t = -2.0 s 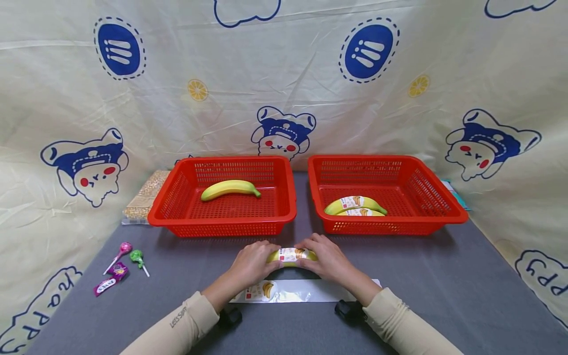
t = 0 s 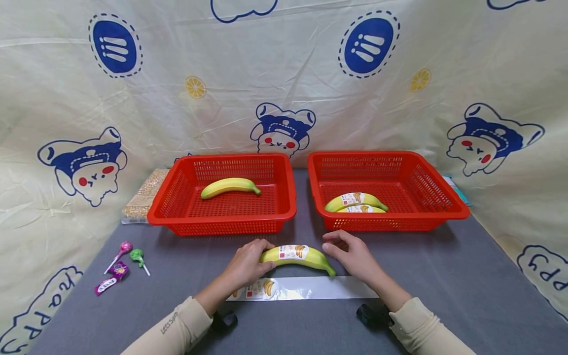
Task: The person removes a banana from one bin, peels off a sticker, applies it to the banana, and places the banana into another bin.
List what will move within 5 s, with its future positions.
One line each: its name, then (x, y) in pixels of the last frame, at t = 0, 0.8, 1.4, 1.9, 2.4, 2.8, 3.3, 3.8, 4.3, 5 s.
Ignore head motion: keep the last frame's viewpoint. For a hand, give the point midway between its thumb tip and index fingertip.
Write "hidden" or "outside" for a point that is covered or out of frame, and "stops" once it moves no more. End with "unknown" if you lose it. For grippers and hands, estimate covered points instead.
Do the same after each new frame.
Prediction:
yellow banana: (296, 254) (297, 254) (300, 253) (338, 216) (371, 184) (371, 187) (366, 196) (364, 199) (361, 198) (359, 198)
left hand: (286, 255) (286, 255) (289, 252) (320, 219) (351, 188) (356, 192) (355, 199) (354, 201) (355, 199) (339, 191)
right hand: (332, 241) (391, 218) (397, 215) (397, 216) (397, 216) (398, 216) (397, 217) (397, 216) (397, 216) (355, 228)

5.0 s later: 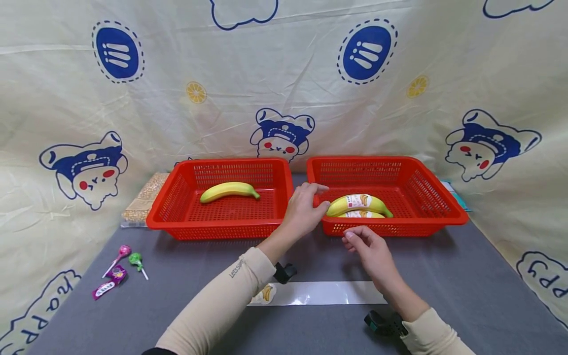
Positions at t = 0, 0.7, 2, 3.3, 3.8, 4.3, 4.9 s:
yellow banana: (230, 188) (230, 188) (230, 186) (236, 186) (233, 189) (235, 171) (236, 187)
left hand: (337, 195) (253, 182) (223, 188) (230, 197) (226, 194) (226, 180) (225, 204)
right hand: (353, 232) (303, 220) (290, 209) (289, 214) (289, 212) (290, 206) (290, 205)

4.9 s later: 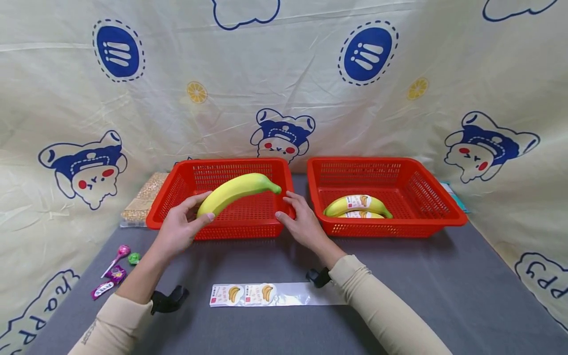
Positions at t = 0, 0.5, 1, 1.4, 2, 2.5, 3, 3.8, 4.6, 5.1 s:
yellow banana: (237, 187) (250, 244) (279, 250) (294, 255) stops
left hand: (226, 204) (237, 252) (267, 253) (285, 256) (284, 253) (264, 268) (254, 287) stops
right hand: (290, 206) (291, 207) (291, 206) (291, 206) (293, 208) (290, 248) (279, 284) (276, 292) (276, 292) (280, 289)

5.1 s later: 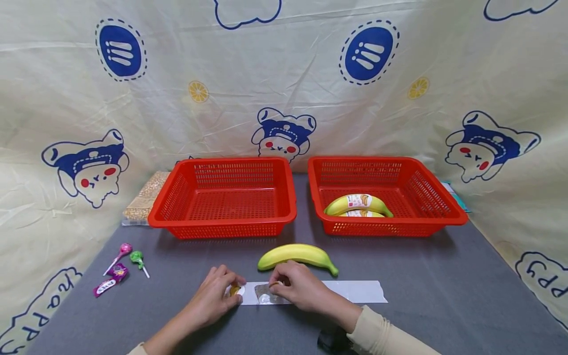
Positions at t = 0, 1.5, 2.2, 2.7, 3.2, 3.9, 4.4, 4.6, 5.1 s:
white banana sticker: (266, 291) (297, 252) stops
left hand: (255, 288) (297, 252) (296, 248) (297, 248) (296, 246) (296, 251) (296, 251) stops
right hand: (281, 287) (318, 255) (317, 251) (317, 251) (318, 246) (314, 251) stops

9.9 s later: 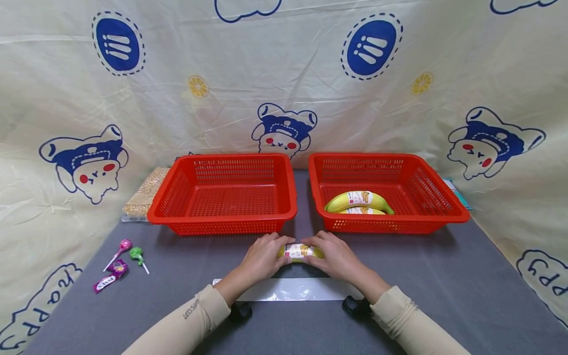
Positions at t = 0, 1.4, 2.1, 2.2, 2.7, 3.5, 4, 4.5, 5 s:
yellow banana: (298, 253) (296, 254) (294, 254) (293, 254) (293, 254) (294, 255) (294, 255) (308, 242) (359, 201)
white banana sticker: (298, 250) (295, 252) (293, 252) (291, 252) (291, 252) (292, 253) (291, 253) (305, 240) (353, 199)
left hand: (303, 249) (296, 252) (284, 254) (283, 254) (282, 255) (282, 256) (282, 255) (294, 244) (338, 205)
right hand: (312, 251) (307, 253) (308, 252) (308, 253) (319, 248) (393, 224) (404, 217) stops

